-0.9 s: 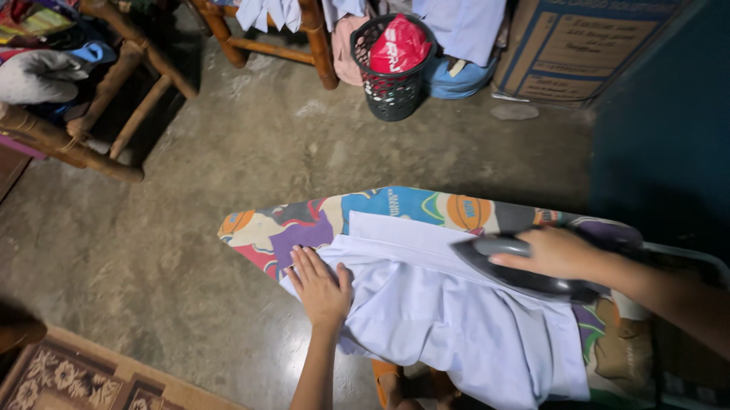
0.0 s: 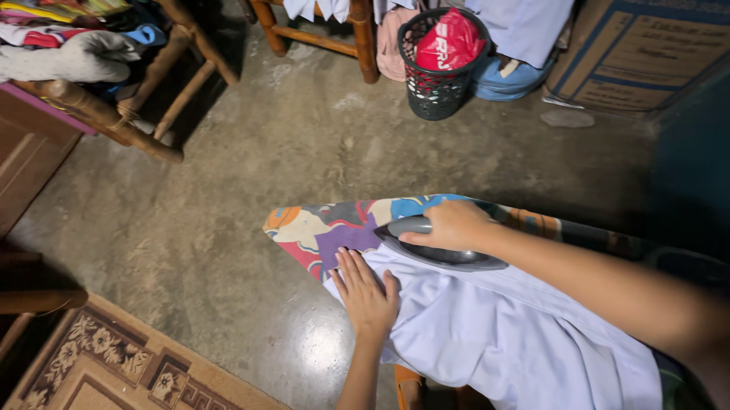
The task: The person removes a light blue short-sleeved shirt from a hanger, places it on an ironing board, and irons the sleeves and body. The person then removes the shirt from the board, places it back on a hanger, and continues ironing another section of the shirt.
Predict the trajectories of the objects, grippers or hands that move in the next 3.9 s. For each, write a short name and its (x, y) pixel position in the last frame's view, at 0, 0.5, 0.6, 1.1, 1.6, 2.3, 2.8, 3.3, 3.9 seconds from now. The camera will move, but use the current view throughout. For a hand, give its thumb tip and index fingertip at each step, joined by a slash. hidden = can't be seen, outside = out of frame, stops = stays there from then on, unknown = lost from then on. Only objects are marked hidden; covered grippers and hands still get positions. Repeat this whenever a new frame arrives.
dark gray clothes iron: (443, 241) (504, 267) (505, 264) (435, 238) (520, 274) (468, 247) (505, 259) (429, 220) (487, 243)
right hand: (404, 242)/(437, 226) (467, 268)/(496, 253) (471, 269)/(499, 255) (396, 232)/(434, 222) (484, 267)/(510, 254) (428, 235)/(467, 230) (466, 255)/(498, 235) (394, 216)/(428, 197) (461, 247)/(489, 227)

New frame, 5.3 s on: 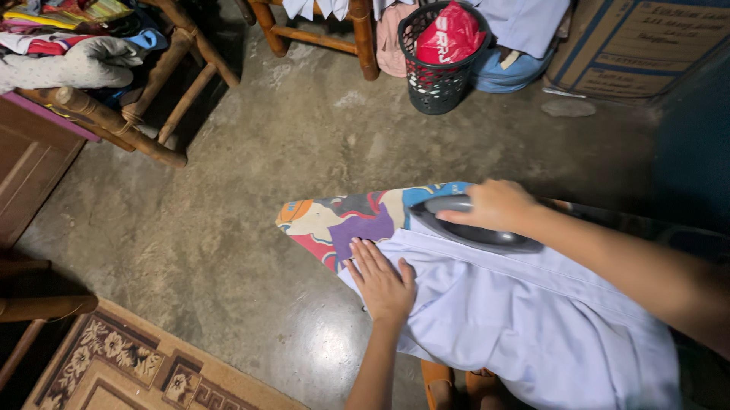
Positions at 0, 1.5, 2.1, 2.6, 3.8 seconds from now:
dark gray clothes iron: (477, 223) (664, 295) (537, 250) (668, 289) (587, 285)
right hand: (443, 221)/(477, 207) (623, 293)/(654, 273) (499, 239)/(523, 224) (631, 275)/(657, 259) (557, 288)/(579, 266)

